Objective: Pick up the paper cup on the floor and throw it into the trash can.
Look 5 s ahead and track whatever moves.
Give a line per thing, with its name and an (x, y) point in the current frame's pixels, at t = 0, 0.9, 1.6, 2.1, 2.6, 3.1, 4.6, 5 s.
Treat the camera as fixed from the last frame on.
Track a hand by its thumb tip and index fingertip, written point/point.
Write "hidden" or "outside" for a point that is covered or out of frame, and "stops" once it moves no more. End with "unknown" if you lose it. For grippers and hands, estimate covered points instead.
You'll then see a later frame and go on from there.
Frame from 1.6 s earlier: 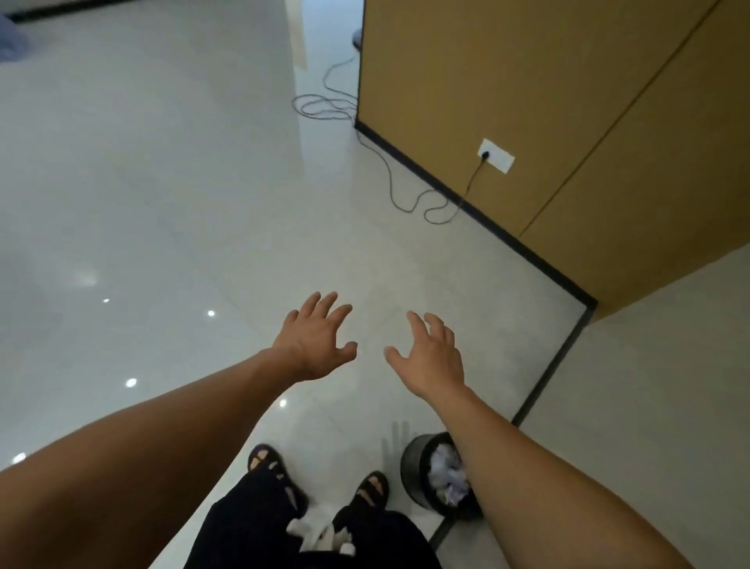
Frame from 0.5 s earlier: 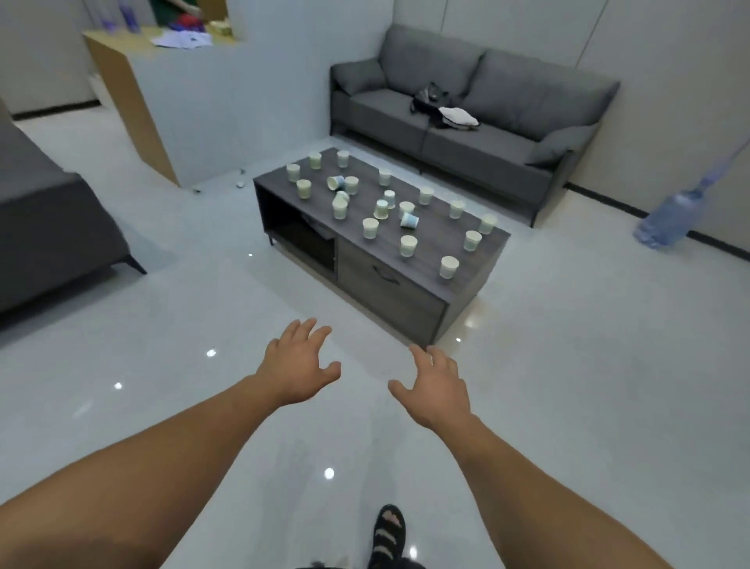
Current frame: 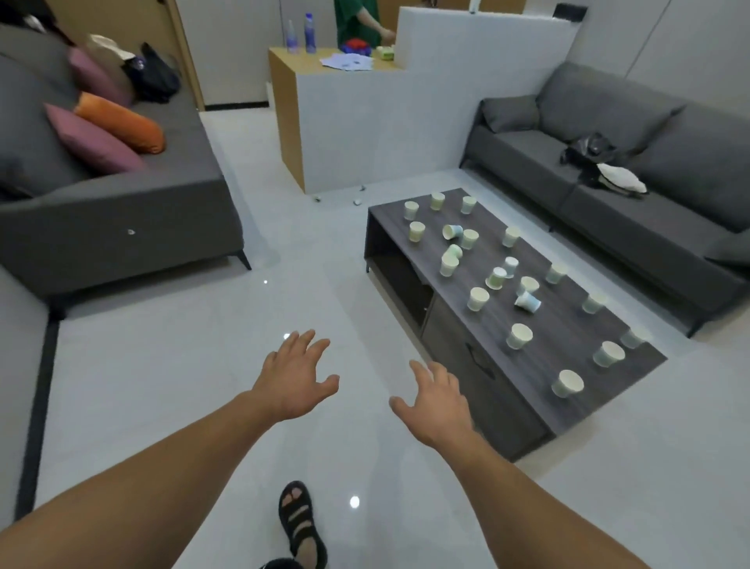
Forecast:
crumpled blue paper cup: (357, 202) (357, 202) (357, 202) (357, 202) (357, 202) (357, 202) (337, 200) (317, 209)
left hand: (336, 373)/(323, 335) (308, 176)/(298, 163) (298, 124)/(290, 116) (302, 103)/(295, 98) (316, 92)/(311, 90) (321, 100)/(314, 101) (339, 193)/(336, 194) (319, 203)/(315, 206)
right hand: (394, 393)/(414, 357) (335, 187)/(346, 174) (322, 127)/(331, 120) (325, 112)/(332, 107) (334, 99)/(340, 96) (340, 107)/(343, 107) (340, 197)/(332, 193) (317, 204)/(309, 198)

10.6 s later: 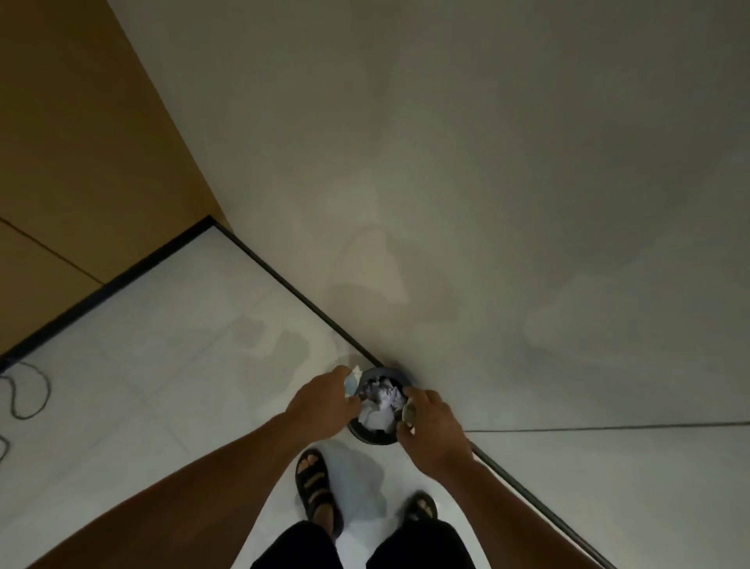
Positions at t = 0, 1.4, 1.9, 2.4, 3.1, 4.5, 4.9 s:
left hand: (360, 399)/(347, 379) (369, 391)/(358, 362) (399, 379)/(399, 336) outside unknown
right hand: (400, 422)/(405, 386) (386, 399)/(400, 373) (433, 393)/(465, 360) outside unknown

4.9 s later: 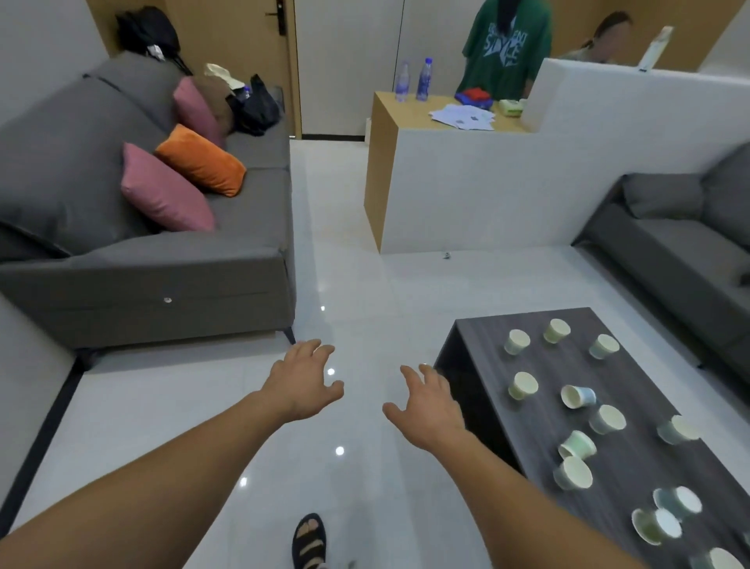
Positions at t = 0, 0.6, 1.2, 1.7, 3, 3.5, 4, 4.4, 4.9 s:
crumpled blue paper cup: (446, 256) (446, 256) (446, 256) (446, 256) (446, 256) (449, 260) (494, 234) (530, 198) (527, 181)
left hand: (341, 379)/(331, 343) (389, 231)/(383, 215) (429, 169)/(426, 161) (455, 156)/(454, 151) (472, 210)/(469, 209) (451, 259)/(451, 257) (497, 233)/(493, 238) (533, 186)/(528, 194) (525, 170)/(535, 176)
right hand: (386, 402)/(406, 363) (414, 251)/(428, 237) (446, 183)/(458, 175) (472, 173)/(483, 169) (485, 212)/(492, 214) (469, 259)/(476, 260) (490, 233)/(499, 231) (526, 196)/(536, 195) (522, 179)/(539, 183)

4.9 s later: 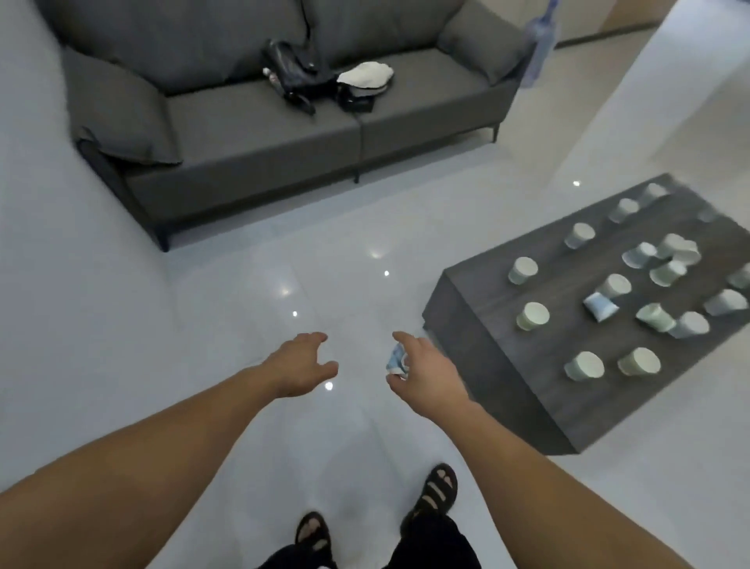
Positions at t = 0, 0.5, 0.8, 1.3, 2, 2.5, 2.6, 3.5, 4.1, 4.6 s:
crumpled blue paper cup: (398, 361) (699, 456) outside (740, 421) outside outside outside outside outside outside
intact white paper cup: (584, 366) (584, 366) (584, 366) (589, 373) (682, 388) outside outside outside outside outside
left hand: (337, 362)/(323, 331) (634, 412)/(611, 370) (653, 405)/(631, 365) (627, 393)/(619, 348) (738, 401)/(724, 369) outside outside outside outside outside
right hand: (390, 373)/(394, 332) (695, 463)/(713, 423) outside (736, 419)/outside outside outside outside outside outside outside

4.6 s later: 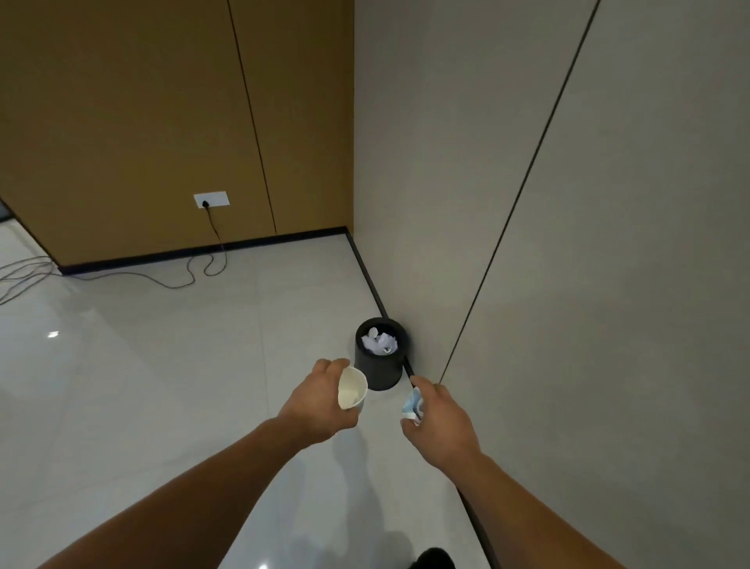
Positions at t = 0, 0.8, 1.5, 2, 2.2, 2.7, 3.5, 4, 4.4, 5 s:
crumpled blue paper cup: (412, 406) (398, 266) (390, 310) hidden hidden hidden hidden hidden hidden hidden
intact white paper cup: (352, 388) (365, 254) (378, 300) (377, 321) (377, 321) hidden hidden hidden hidden hidden
left hand: (364, 410)/(347, 359) (370, 262)/(360, 242) (378, 302)/(377, 291) (370, 326)/(365, 307) (362, 307)/(352, 291) (324, 264)/(303, 250) (170, 453)/(86, 494) outside unknown
right hand: (406, 416)/(411, 378) (393, 270)/(398, 255) (385, 309)/(393, 303) (378, 326)/(387, 316) (372, 307)/(382, 297) (339, 259)/(340, 247) (186, 392)/(147, 377) outside outside unknown

